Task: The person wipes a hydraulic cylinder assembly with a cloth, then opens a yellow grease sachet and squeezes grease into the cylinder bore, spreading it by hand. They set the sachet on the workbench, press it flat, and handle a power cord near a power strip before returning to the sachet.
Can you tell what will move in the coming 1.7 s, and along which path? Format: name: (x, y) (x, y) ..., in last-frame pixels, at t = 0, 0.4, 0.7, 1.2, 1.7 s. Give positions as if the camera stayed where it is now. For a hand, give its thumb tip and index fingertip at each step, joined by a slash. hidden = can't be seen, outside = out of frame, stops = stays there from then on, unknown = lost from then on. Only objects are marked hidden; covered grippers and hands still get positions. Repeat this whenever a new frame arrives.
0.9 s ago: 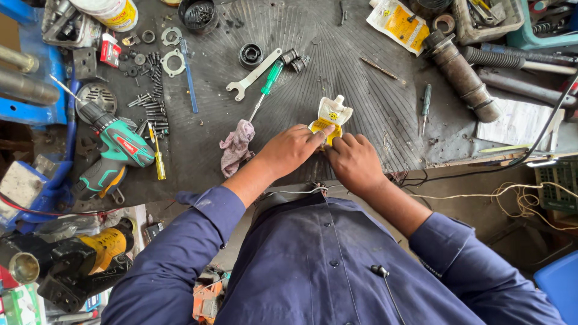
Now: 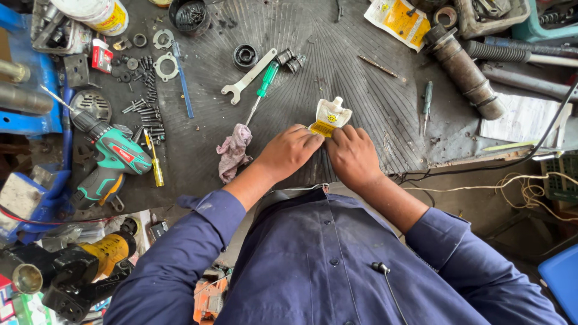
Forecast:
left hand: (311, 147)/(318, 138) (318, 143)/(322, 136) (318, 144)/(312, 137) (320, 135)/(314, 126) (314, 141)/(318, 136)

